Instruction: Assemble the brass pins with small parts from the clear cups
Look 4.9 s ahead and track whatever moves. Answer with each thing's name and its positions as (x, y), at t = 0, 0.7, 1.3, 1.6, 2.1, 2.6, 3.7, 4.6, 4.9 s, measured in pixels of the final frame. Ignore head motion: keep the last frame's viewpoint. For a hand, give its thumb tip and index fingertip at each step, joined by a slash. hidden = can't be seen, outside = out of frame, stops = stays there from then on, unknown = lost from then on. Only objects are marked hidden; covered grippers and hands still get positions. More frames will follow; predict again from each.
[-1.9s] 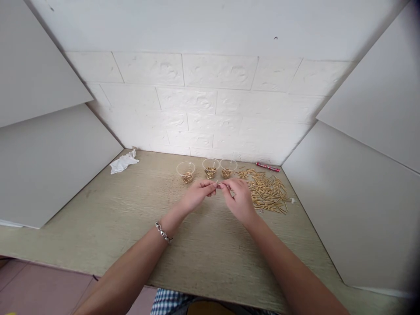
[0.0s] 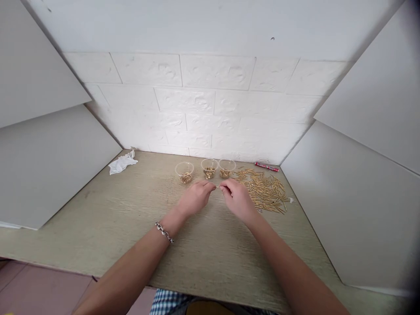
left hand: (209, 190)/(214, 191) (210, 190)/(213, 192) (212, 188)/(216, 190) (217, 183)/(217, 180) (213, 183)/(213, 177) (216, 195)/(222, 178) (213, 198)/(223, 186) stops
right hand: (223, 187)/(218, 190) (222, 188)/(217, 191) (220, 187)/(216, 189) (220, 186)/(216, 186) (222, 182)/(218, 189) (219, 190)/(217, 195) (217, 195)/(214, 194) stops

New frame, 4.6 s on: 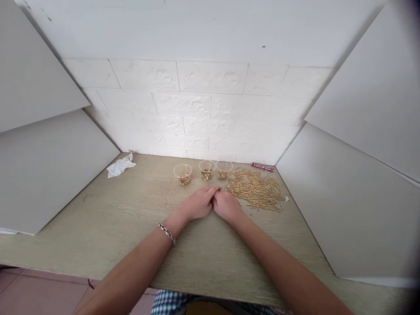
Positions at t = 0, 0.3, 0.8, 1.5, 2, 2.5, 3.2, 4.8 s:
left hand: (210, 202)/(221, 189) (210, 200)/(221, 189) (210, 199)/(221, 188) (188, 171)/(188, 171) (193, 177)/(187, 182) (192, 183)/(184, 187) (190, 176)/(185, 183) (201, 178)/(201, 179)
right hand: (214, 196)/(212, 195) (214, 196)/(213, 195) (214, 197)/(213, 196) (219, 193)/(218, 196) (243, 181)/(240, 178) (239, 180)/(236, 176) (224, 164)/(221, 160) (206, 169)/(205, 168)

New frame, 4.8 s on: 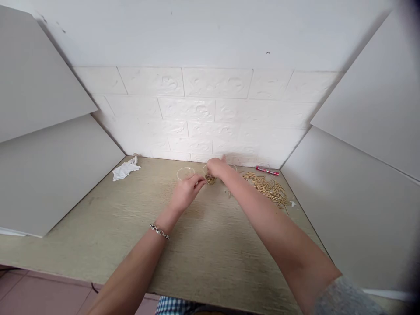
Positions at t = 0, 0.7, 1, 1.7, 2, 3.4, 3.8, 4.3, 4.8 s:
left hand: (205, 182)/(205, 182) (222, 190)/(221, 195) (221, 192)/(221, 195) (217, 191)/(217, 195) (217, 188)/(213, 200) (219, 191)/(218, 196) (219, 194)/(216, 199) (219, 193)/(217, 198) (218, 189)/(218, 192)
right hand: (209, 173)/(208, 171) (220, 185)/(221, 189) (219, 188)/(219, 191) (217, 193)/(215, 194) (221, 190)/(222, 199) (219, 192)/(217, 192) stops

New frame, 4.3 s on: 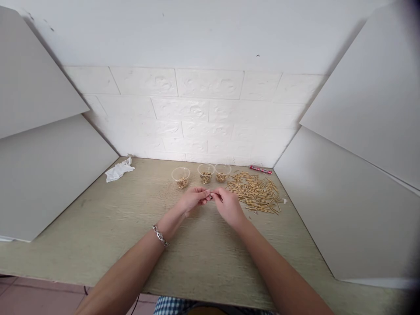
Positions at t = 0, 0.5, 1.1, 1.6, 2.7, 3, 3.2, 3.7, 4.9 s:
left hand: (214, 192)/(211, 198) (212, 189)/(212, 192) (213, 188)/(210, 194) (215, 188)/(214, 195) (210, 191)/(209, 198) (212, 191)/(210, 198) (212, 191)/(209, 198) (211, 191)/(208, 199) (214, 191)/(215, 190)

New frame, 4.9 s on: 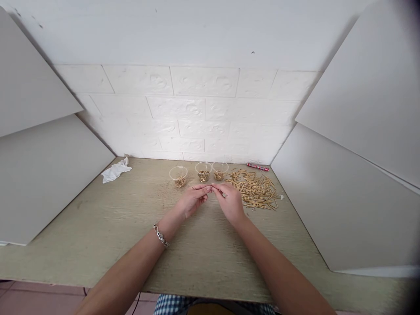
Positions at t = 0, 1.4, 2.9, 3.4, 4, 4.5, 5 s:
left hand: (211, 189)/(213, 188) (205, 201)/(206, 203) (211, 198)/(213, 200) (210, 198)/(213, 199) (208, 190)/(205, 199) (207, 192)/(209, 195) (208, 192)/(209, 196)
right hand: (214, 189)/(209, 186) (209, 197)/(207, 199) unknown

